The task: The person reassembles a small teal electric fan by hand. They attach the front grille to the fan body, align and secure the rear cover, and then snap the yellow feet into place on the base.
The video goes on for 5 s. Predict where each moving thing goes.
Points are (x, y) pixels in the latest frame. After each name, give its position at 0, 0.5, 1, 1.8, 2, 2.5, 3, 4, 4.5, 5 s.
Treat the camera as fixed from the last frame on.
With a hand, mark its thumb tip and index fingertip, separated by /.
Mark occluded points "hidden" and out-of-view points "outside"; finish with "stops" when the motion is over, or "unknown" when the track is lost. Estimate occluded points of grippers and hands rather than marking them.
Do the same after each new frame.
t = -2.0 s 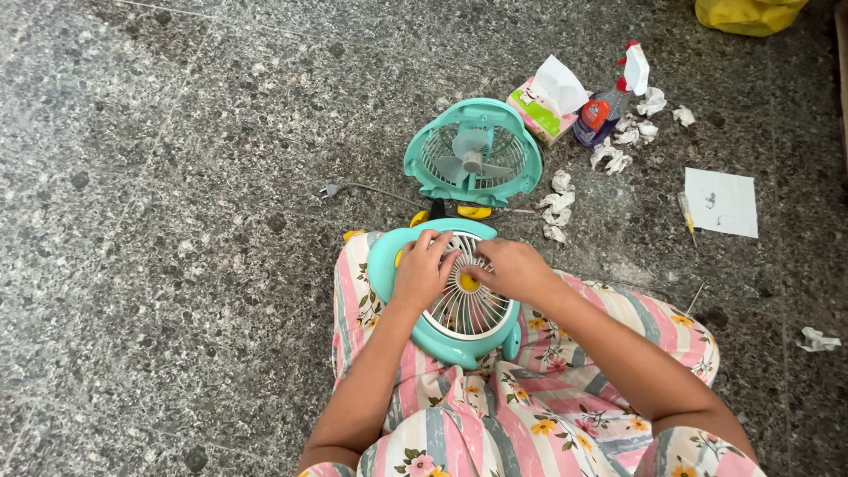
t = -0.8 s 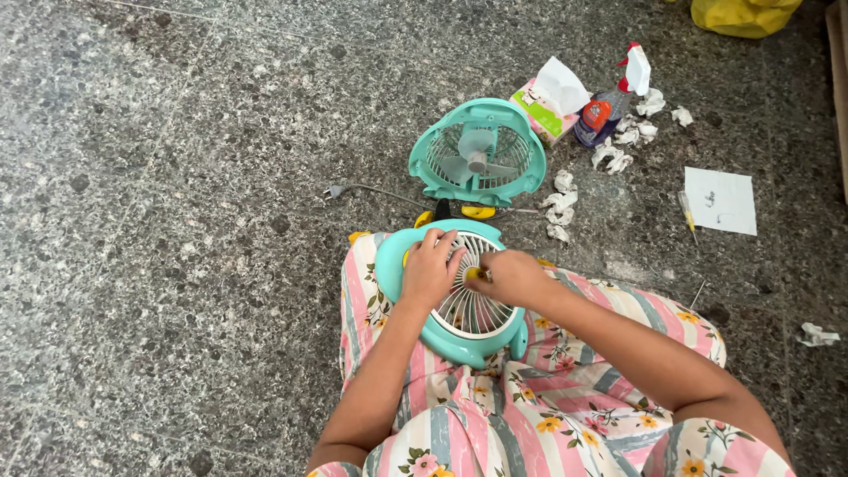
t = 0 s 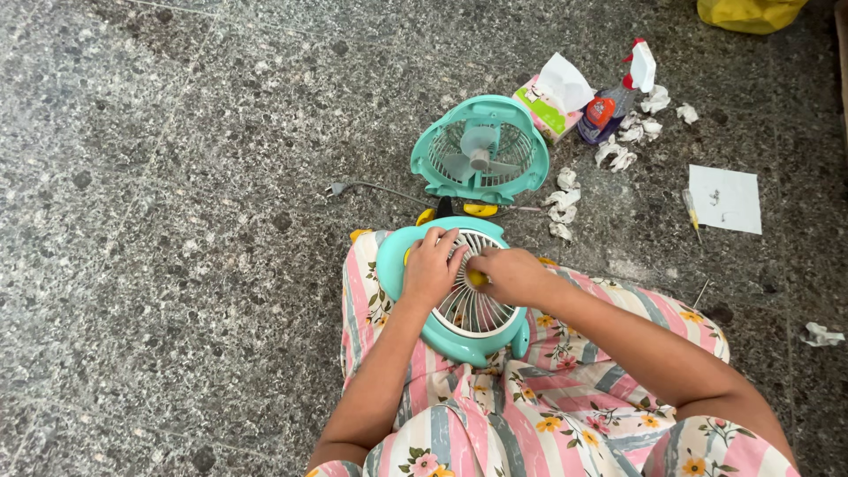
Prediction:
teal fan front cover with white grille: (460, 289) (460, 289) (461, 290) (461, 292) (461, 291) (459, 288) (458, 294) (466, 283) (487, 273) (527, 271)
small white plastic nut: hidden hidden hidden hidden hidden hidden hidden hidden (436, 198) (539, 193)
left hand: (466, 249)/(457, 231) (466, 251)/(457, 233) (466, 251)/(457, 233) (466, 251)/(457, 234) (466, 251)/(458, 234) (465, 248)/(456, 234) (464, 250)/(456, 234) (466, 241)/(455, 225) (442, 204)/(432, 193) (548, 207)/(539, 177)
right hand: (479, 290)/(475, 273) (484, 290)/(472, 272) (483, 294)/(474, 279) (495, 289)/(478, 275) (467, 281)/(484, 253) (467, 277)/(478, 267) (468, 279)/(470, 262) (476, 265)/(477, 248) (508, 254)/(501, 238) (549, 261)/(540, 241)

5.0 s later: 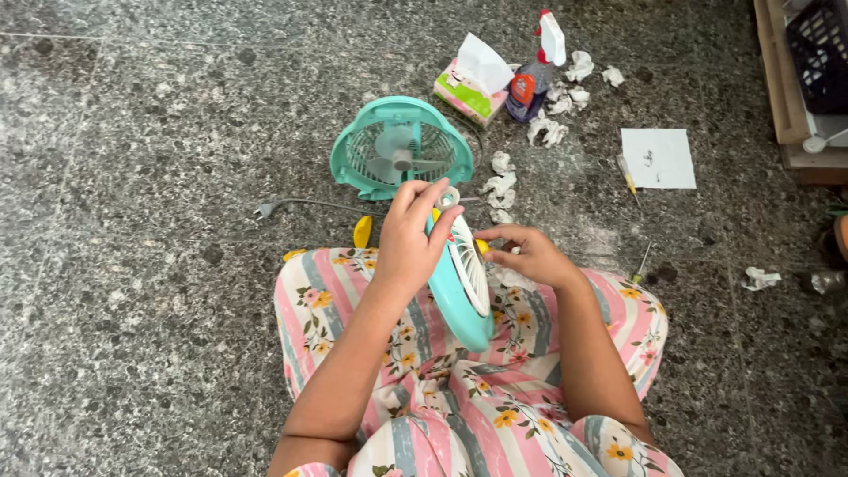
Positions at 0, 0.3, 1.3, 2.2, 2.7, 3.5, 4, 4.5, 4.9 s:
teal fan front cover with white grille: (460, 274) (470, 276) (467, 267) (458, 271) (458, 268) (470, 278) (477, 291) stops
small white plastic nut: (449, 197) (480, 200) (494, 211) (438, 220) (441, 218) (497, 244) (522, 238) (526, 237) (529, 238)
crumpled white tissue: (510, 277) (520, 284) (518, 283) (502, 273) (513, 284) (529, 300) (543, 298) (540, 297) (532, 299)
left hand: (460, 211)/(447, 181) (488, 215)/(477, 185) (499, 230)/(496, 199) (447, 237)/(441, 208) (449, 235)/(444, 208) (500, 263)/(495, 230) (525, 259)/(521, 224) stops
right hand: (487, 258)/(477, 238) (491, 246)/(487, 254) (492, 244)/(491, 253) (487, 275)/(482, 251) (488, 274)/(488, 253) (502, 260)/(503, 272) (522, 267)/(518, 260) (524, 266)/(520, 256) (515, 272)/(512, 260)

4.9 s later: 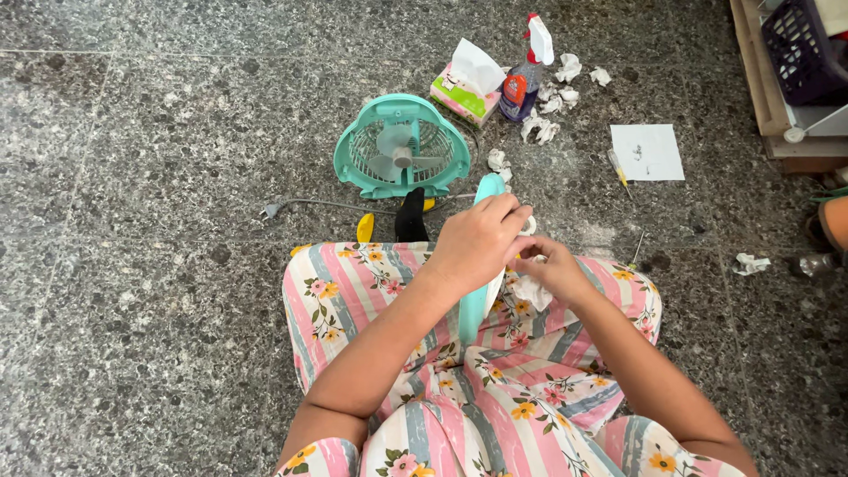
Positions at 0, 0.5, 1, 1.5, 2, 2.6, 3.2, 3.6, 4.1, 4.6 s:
teal fan front cover with white grille: (481, 288) (482, 285) (481, 288) (424, 265) (385, 280) (384, 288) (384, 289) (381, 292) (384, 289) (383, 285)
small white plastic nut: (529, 225) (527, 223) (526, 229) (420, 250) (333, 267) (333, 267) (397, 269) (384, 261) (374, 256) (370, 251)
crumpled white tissue: (533, 290) (543, 272) (539, 287) (513, 287) hidden hidden (461, 288) (454, 285) (452, 287) (501, 227)
left hand: (530, 244)/(526, 210) (527, 244)/(527, 210) (526, 248)/(524, 217) (432, 244)/(423, 216) (344, 277)/(327, 256) (346, 278)/(329, 260) (408, 280)/(397, 256) (392, 266)/(383, 253) (368, 250)/(379, 252) (362, 244)/(372, 247)
right hand: (515, 265)/(512, 253) (523, 273)/(525, 251) (519, 268)/(518, 256) (495, 261)/(490, 245) (421, 268)/(435, 223) (408, 275)/(422, 246) (439, 257)/(437, 250) (436, 255)/(434, 248) (435, 256)/(433, 256) (514, 217)/(512, 208)

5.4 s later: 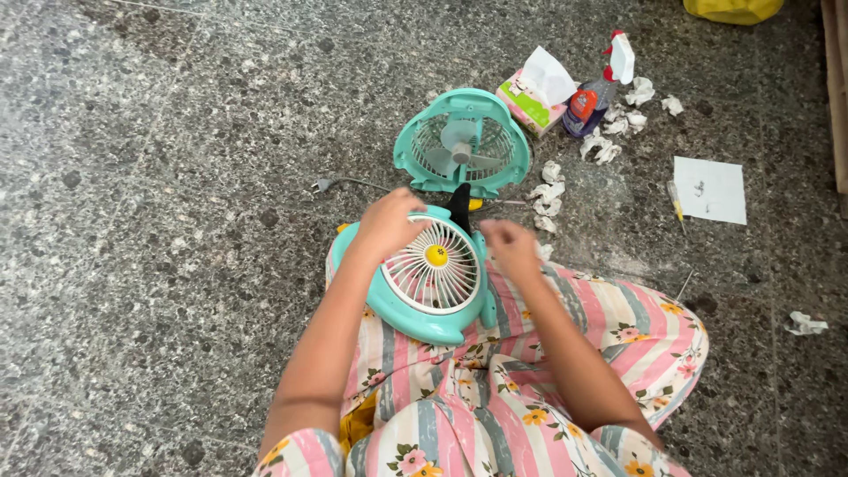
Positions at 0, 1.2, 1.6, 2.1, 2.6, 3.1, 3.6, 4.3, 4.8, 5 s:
teal fan front cover with white grille: (421, 272) (427, 277) (430, 276) (429, 282) (433, 281) (440, 288) (470, 254) (537, 246) (559, 240) (561, 241)
left hand: (431, 225)/(423, 212) (444, 234)/(415, 212) (448, 236)/(417, 216) (449, 243)/(418, 218) (452, 242)/(420, 216) (458, 246)/(429, 222) (468, 219)/(430, 206) (546, 269)/(512, 266) (554, 290)/(524, 289) (562, 294)/(529, 299)
right hand: (487, 225)/(485, 230) (439, 266)/(446, 250) (454, 260)/(456, 246) (443, 280)/(455, 269) (448, 290)/(446, 265) (463, 300)/(453, 276) (504, 280)/(497, 255) (575, 265)/(548, 285) (583, 283)/(576, 263) (576, 277)/(582, 259)

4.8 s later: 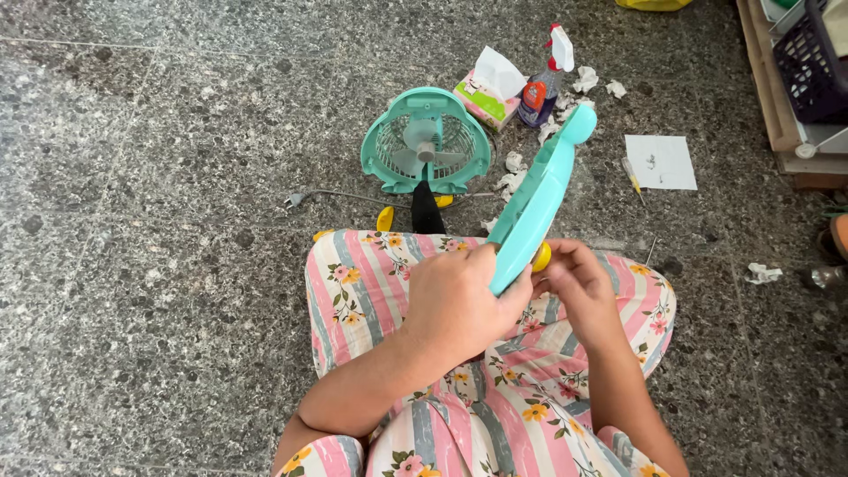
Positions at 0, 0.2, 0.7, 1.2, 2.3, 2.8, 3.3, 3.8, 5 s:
teal fan front cover with white grille: (526, 228) (529, 228) (538, 223) (542, 228) (595, 252) (597, 276) (585, 285) (555, 301) (476, 325)
left hand: (525, 272)/(497, 275) (532, 276)/(503, 284) (536, 288)/(512, 286) (539, 295)/(516, 291) (607, 412)/(589, 329) (591, 317)/(569, 251) (589, 324)/(579, 270) (524, 296)/(524, 277) (490, 307)/(501, 281)
right hand: (555, 267)/(546, 250) (548, 263)/(552, 245) (573, 243)/(557, 232) (560, 253)/(566, 229) (585, 267)/(592, 246) (580, 269)/(584, 246) (574, 274)/(577, 248) (572, 286)/(571, 253) (536, 320)/(526, 279)

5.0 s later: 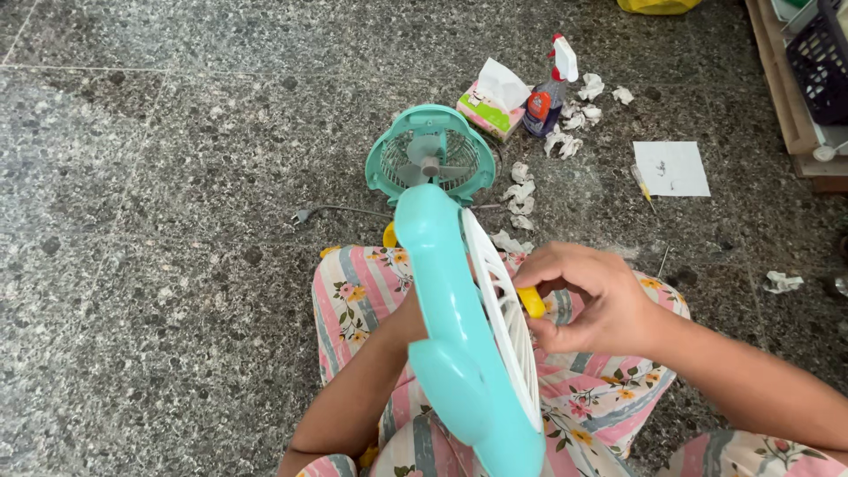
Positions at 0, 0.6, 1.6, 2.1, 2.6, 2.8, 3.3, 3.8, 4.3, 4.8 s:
teal fan front cover with white grille: (474, 331) (468, 332) (480, 337) (430, 272) (435, 265) (444, 262) (524, 195) (507, 217) (474, 209) (445, 207)
left hand: (489, 314)/(499, 288) (482, 326)/(497, 297) (478, 348)/(495, 318) (433, 255)/(448, 240) (434, 259)/(450, 251) (431, 246)/(447, 239) (405, 229)/(417, 228) (480, 234)/(466, 180) (435, 221)/(425, 206) (391, 210)/(383, 195)
right hand: (532, 324)/(519, 284) (534, 311)/(516, 282) (530, 336)/(529, 313) (527, 250)/(518, 235) (551, 240)/(542, 226) (545, 260)/(514, 257) (621, 242)/(617, 210) (554, 255)/(544, 223) (535, 212)/(550, 149) (484, 224)/(501, 188)

